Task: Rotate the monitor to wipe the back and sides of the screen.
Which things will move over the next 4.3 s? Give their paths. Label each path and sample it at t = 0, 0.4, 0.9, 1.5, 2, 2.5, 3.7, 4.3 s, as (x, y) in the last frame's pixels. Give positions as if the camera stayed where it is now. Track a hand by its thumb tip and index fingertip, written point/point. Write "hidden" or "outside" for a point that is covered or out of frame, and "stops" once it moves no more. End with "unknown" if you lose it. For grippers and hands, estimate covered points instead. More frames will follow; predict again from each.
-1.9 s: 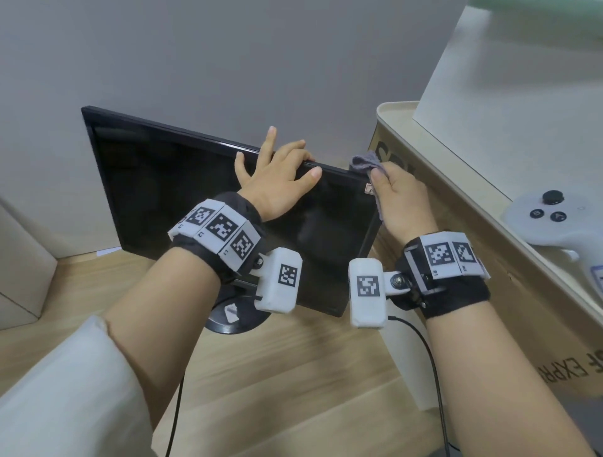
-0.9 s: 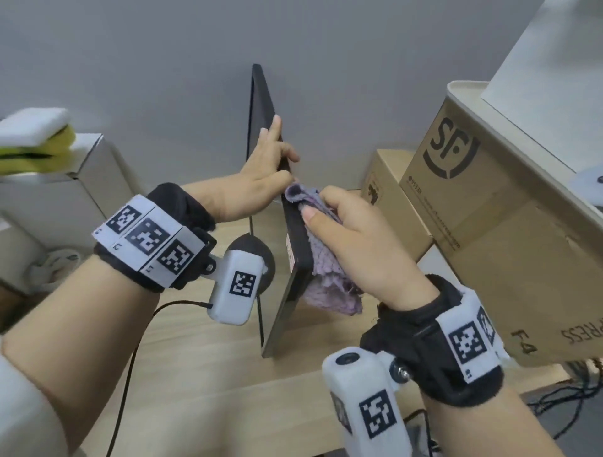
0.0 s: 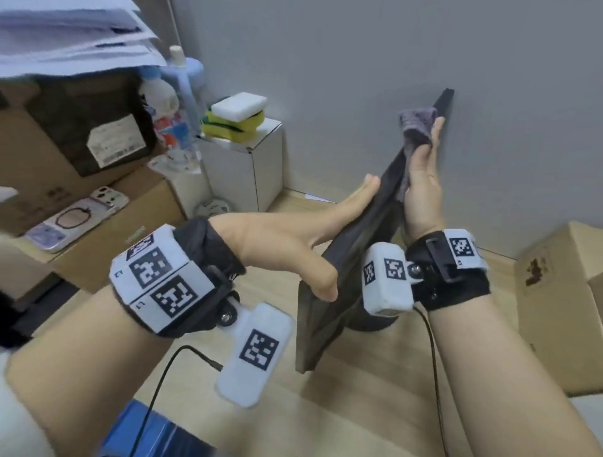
black computer monitor: (369, 231) (351, 233) (348, 237) (361, 209) (353, 203) (366, 188) (368, 187) (367, 182)
purple rag: (415, 137) (394, 163) (399, 169) (346, 228) (407, 182) (334, 208) (317, 226) (375, 229)
left hand: (333, 291)/(371, 191) (310, 262)/(337, 180) (334, 263)/(376, 197) (343, 192)/(335, 148) (285, 203)/(315, 143) (305, 169)/(318, 137) (336, 148)/(322, 141) (331, 141)/(324, 127)
right hand: (419, 134)/(433, 124) (376, 174)/(397, 156) (379, 176)/(391, 169) (291, 240)/(317, 212) (385, 189)/(397, 185) (323, 228)/(325, 213) (301, 252)/(303, 220) (353, 230)/(369, 222)

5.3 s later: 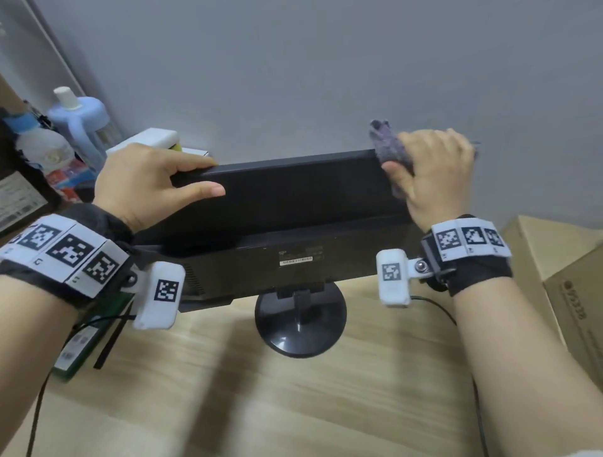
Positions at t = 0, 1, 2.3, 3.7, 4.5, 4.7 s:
black computer monitor: (287, 226) (286, 217) (286, 217) (269, 230) (258, 242) (261, 251)
purple rag: (388, 146) (368, 304) (261, 311) (320, 289) (278, 293) (228, 342)
left hand: (227, 181)/(218, 159) (280, 343)/(276, 316) (187, 316)/(157, 289) (180, 340)/(178, 318) (124, 330)/(172, 292) (133, 344)/(183, 308)
right hand: (383, 155)/(396, 140) (370, 301)/(364, 303) (260, 324)/(259, 301) (292, 294)/(315, 287) (247, 297)/(286, 276) (193, 357)/(233, 316)

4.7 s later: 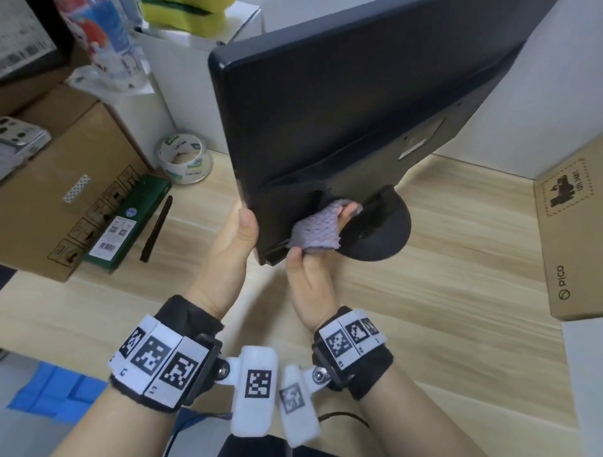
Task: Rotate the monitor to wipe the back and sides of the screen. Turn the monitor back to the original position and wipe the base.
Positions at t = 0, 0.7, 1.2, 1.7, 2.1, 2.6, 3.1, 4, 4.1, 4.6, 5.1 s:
black computer monitor: (367, 122) (375, 135) (386, 131) (387, 125) (379, 131) (374, 158) (391, 179) (488, 166) (493, 150) (468, 123) (437, 105)
purple rag: (318, 229) (412, 135) (413, 136) (470, 83) (353, 206) (323, 300) (333, 305) (534, 348) (555, 333) (571, 266) (560, 217)
left hand: (254, 203)/(275, 183) (281, 242)/(304, 212) (280, 236)/(312, 215) (288, 233)/(318, 227) (296, 246)/(323, 239) (323, 268)/(348, 252) (368, 308)/(335, 219) (404, 136)/(356, 88) (385, 93)/(341, 58) (351, 31)/(364, 39) (315, 40)/(327, 37)
right hand: (290, 238)/(312, 207) (407, 130)/(423, 108) (408, 132)/(407, 122) (464, 82)/(447, 102) (333, 226)/(378, 174) (307, 303)/(292, 298) (360, 271)/(328, 269) (541, 320)/(491, 309) (578, 307)/(518, 301) outside/(548, 246) (579, 214)/(556, 220)

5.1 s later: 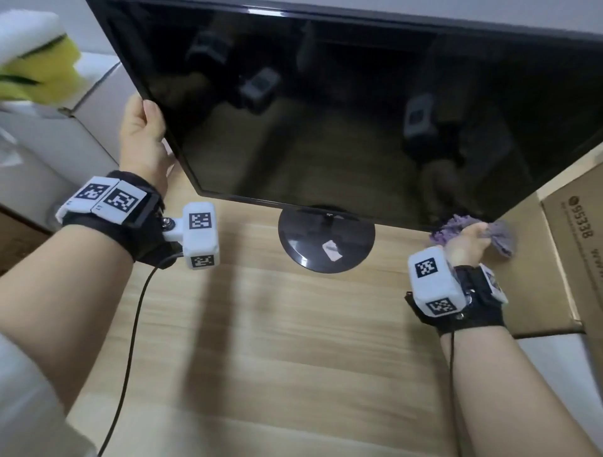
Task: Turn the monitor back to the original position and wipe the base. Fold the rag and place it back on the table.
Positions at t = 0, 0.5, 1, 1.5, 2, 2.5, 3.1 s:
black computer monitor: (349, 122) (346, 103) (359, 105) (353, 116) (352, 107) stops
purple rag: (471, 231) (333, 212) (365, 234) (298, 224) (326, 269) (283, 307) (108, 351)
left hand: (149, 97)/(166, 91) (155, 98)/(173, 106) (174, 97)/(174, 95) (180, 138)/(185, 125) (271, 260)/(269, 246) (268, 313)/(290, 293) (94, 334)/(99, 323)
right hand: (484, 228)/(471, 233) (321, 223)/(319, 217) (350, 237)/(361, 242) (288, 254)/(284, 228) (315, 286)/(315, 271) (291, 288)/(280, 275) (119, 343)/(118, 337)

